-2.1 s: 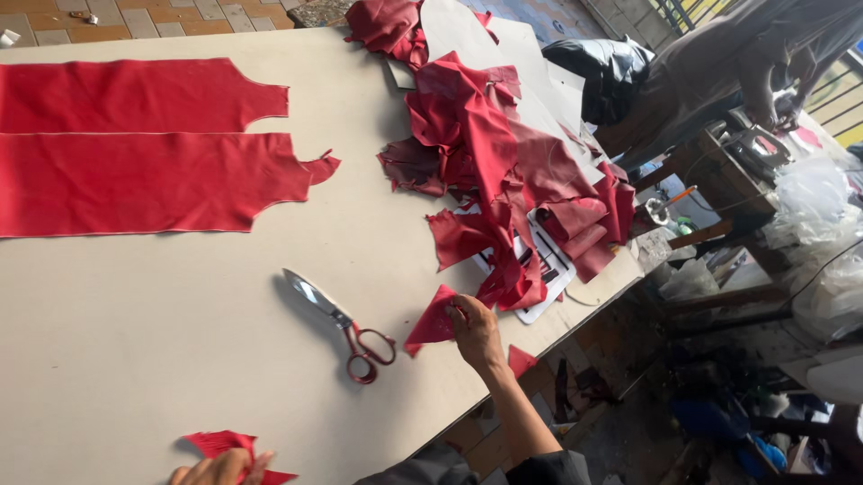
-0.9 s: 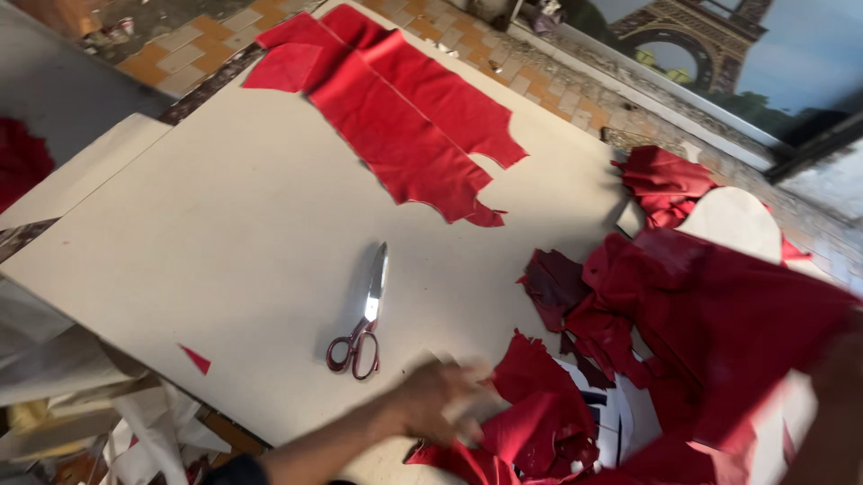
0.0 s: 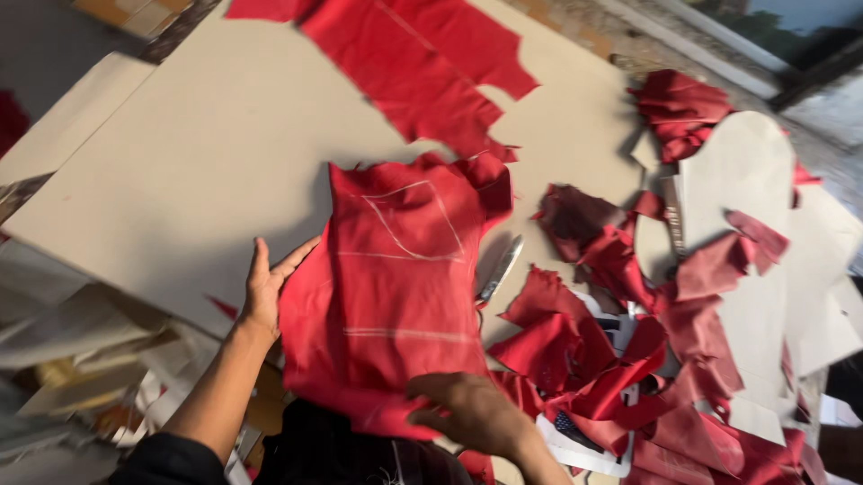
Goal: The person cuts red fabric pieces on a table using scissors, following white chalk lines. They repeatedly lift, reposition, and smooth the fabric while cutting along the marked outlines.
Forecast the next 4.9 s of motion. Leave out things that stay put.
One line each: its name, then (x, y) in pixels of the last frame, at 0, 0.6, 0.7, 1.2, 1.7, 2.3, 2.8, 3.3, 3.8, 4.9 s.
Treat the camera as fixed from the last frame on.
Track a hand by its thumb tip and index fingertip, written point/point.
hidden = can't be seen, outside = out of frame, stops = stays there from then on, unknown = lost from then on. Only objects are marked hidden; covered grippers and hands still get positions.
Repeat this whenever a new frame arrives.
red-handled scissors: (488, 290) (488, 290) (488, 290) (488, 290) (488, 290) (488, 290) (488, 290) (488, 290) (476, 286) (526, 323)
large red fabric with chalk outlines: (398, 296) (368, 293) (366, 298) (375, 291) (379, 35) (286, 212) (296, 227) (292, 232) (267, 226) (273, 218)
left hand: (255, 240)/(311, 238) (300, 279)/(308, 264) (302, 282)/(309, 266) (313, 267)/(304, 277) outside (86, 223)/(105, 222) (113, 235)/(79, 215) (83, 268)/(49, 252) (168, 252)/(141, 197) (297, 318)/(309, 283)
right hand: (412, 419)/(409, 394) (434, 379)/(447, 379) (434, 377)/(448, 377) (443, 371)/(456, 361) (564, 226)/(561, 221) (397, 352)/(409, 335) (392, 392)/(401, 396) (404, 394)/(423, 385) (447, 310)/(455, 301) (502, 351)/(524, 349)

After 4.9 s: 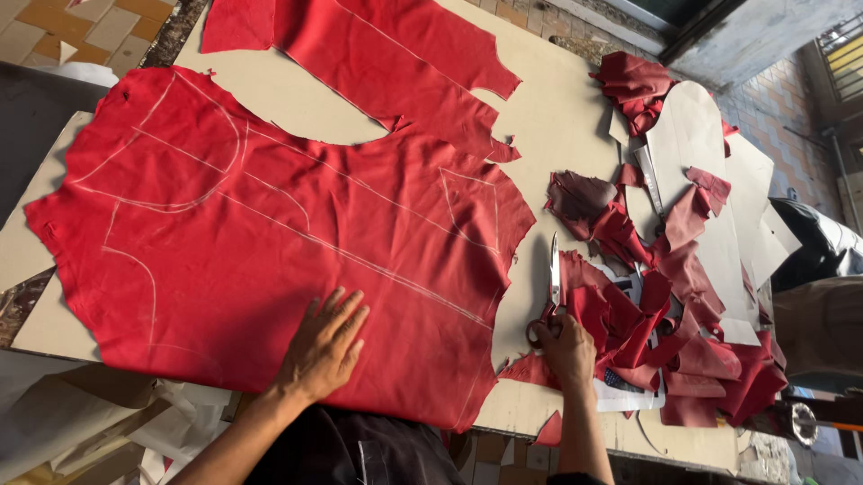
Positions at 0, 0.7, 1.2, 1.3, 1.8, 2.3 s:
red-handled scissors: (554, 299) (551, 322) stops
left hand: (362, 343)/(366, 308) (446, 199)/(456, 182) (448, 216)/(453, 175) stops
right hand: (540, 328)/(557, 322) (468, 340)/(481, 306) stops

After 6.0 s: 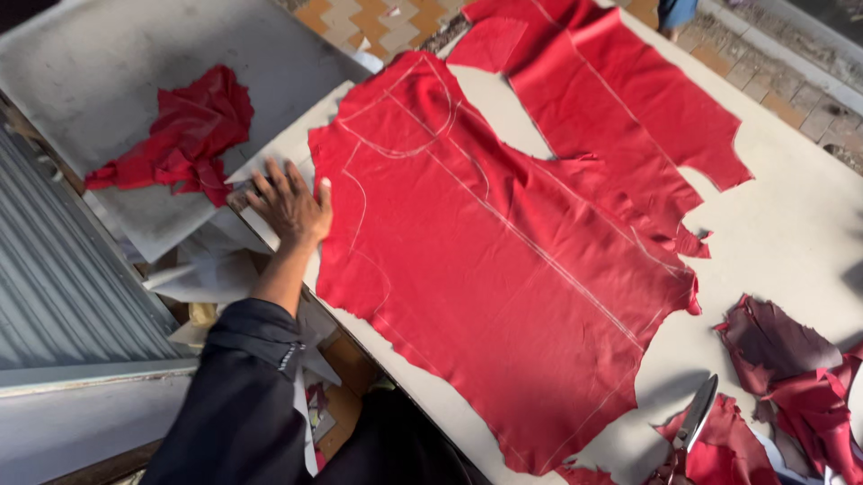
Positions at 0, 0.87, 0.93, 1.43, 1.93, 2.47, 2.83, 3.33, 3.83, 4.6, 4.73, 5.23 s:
long red cut fabric panel: (647, 88) (647, 88) (647, 88) (641, 66) (830, 134) (539, 215) (471, 287) (484, 295) (494, 294) (478, 279) (477, 276) (485, 281)
left hand: (335, 185)/(297, 159) (610, 364)/(607, 362) (647, 302)/(641, 302) (685, 149)/(687, 140) outside (458, 134)/(467, 122) (395, 185)/(370, 168) (433, 241)/(449, 213) (430, 261)/(444, 227) (381, 241)/(384, 202) (382, 237)/(383, 199) (381, 231)/(385, 195)

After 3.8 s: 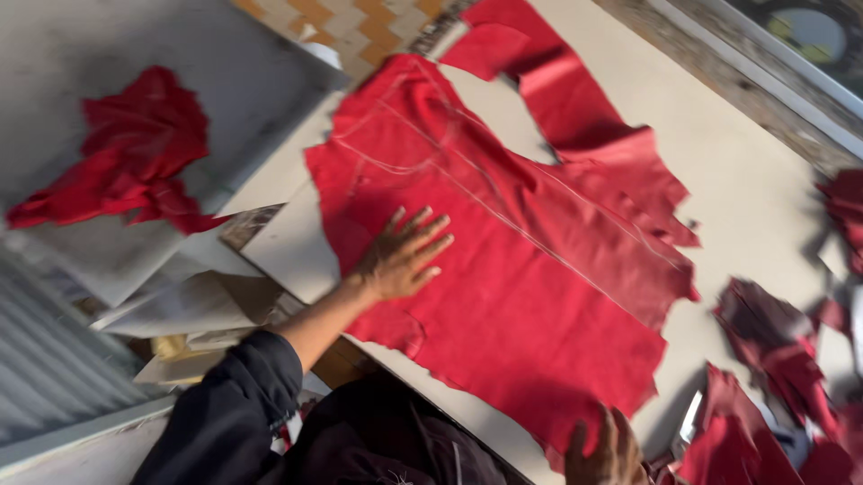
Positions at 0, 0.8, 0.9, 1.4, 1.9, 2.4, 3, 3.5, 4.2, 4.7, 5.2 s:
red-handled scissors: (685, 435) (685, 435) (685, 435) (685, 435) (685, 435) (685, 435) (685, 435) (685, 435) (672, 467) (662, 469) outside
long red cut fabric panel: (499, 303) (484, 290) (482, 287) (488, 291) stops
left hand: (431, 273)/(443, 239) (380, 257)/(381, 218) (380, 252)/(379, 215) (379, 246)/(381, 211) (377, 238)/(378, 209) (384, 246)/(374, 213) (391, 243)/(386, 215) (385, 249)/(376, 220) (458, 290)/(463, 269) (576, 389)/(593, 378) (486, 329)/(498, 325)
right hand: (580, 420)/(602, 402) (576, 411)/(594, 395) (582, 409)/(598, 397) (565, 415)/(587, 400) (563, 416)/(584, 400) (577, 410)/(591, 401) (580, 418)/(595, 405) (582, 422)/(598, 408) (630, 479)/outside (652, 484)/(649, 482) outside

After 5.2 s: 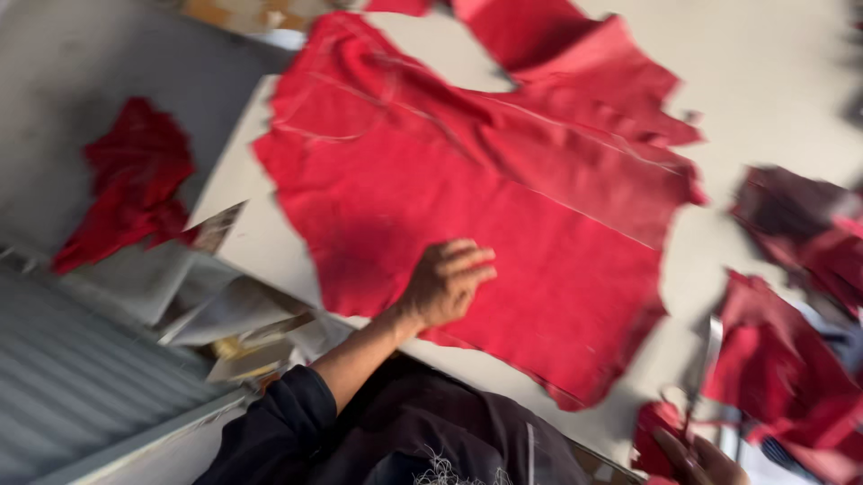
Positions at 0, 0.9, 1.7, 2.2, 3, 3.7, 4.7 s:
red-handled scissors: (700, 397) (676, 308) (680, 318) (690, 325) outside (590, 439) (616, 371)
large red fabric with chalk outlines: (472, 155) (472, 155) (472, 155) (451, 160) (493, 147) stops
left hand: (465, 270)/(476, 262) (409, 244)/(400, 202) (403, 271)/(397, 225) (369, 316)/(362, 319) (547, 277)/(547, 247) (544, 278)/(542, 251) (545, 270)/(547, 241)
right hand: (655, 432)/(644, 419) (615, 332)/(676, 355) (622, 353)/(678, 372) (630, 357)/(689, 377) outside (562, 454)/(555, 481) (596, 378)/(581, 400)

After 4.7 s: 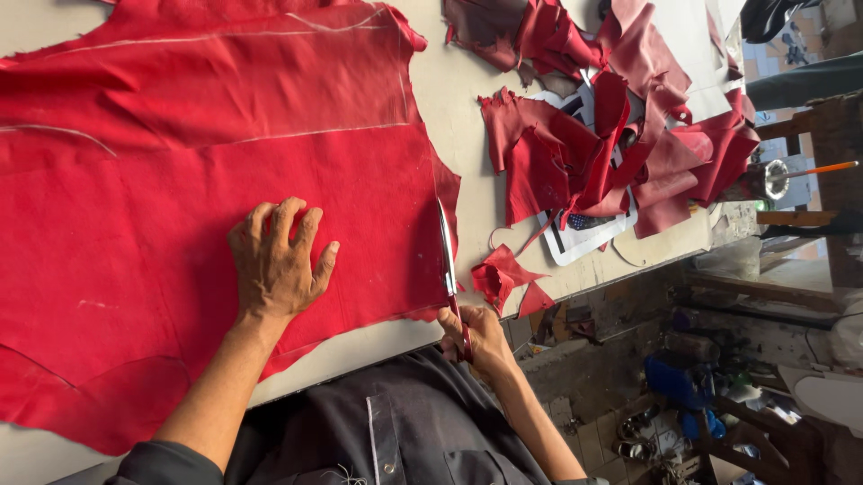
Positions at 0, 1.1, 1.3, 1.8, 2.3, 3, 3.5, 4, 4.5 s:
red-handled scissors: (450, 283) (446, 218) (443, 210) (529, 294) (509, 312) (458, 305) (419, 313) (384, 335) (328, 353)
large red fabric with chalk outlines: (175, 145) (175, 145) (175, 145) (175, 145) (190, 220) (200, 209) (172, 199) (139, 198) (100, 213)
left hand: (335, 244)/(316, 212) (333, 239)/(312, 208) (333, 238)/(311, 207) (330, 247)/(307, 214) (415, 349)/(408, 347) (408, 345)/(405, 350) (404, 348)/(405, 350) (408, 370)/(390, 373) (243, 403)/(230, 408)
right hand: (439, 309)/(439, 326) (435, 238)/(447, 268) (432, 231)/(445, 259) (524, 317)/(522, 341) (551, 317)/(545, 322) (492, 326)/(505, 305) (450, 332)/(468, 309) (417, 336)/(444, 324) (357, 356)/(399, 336)

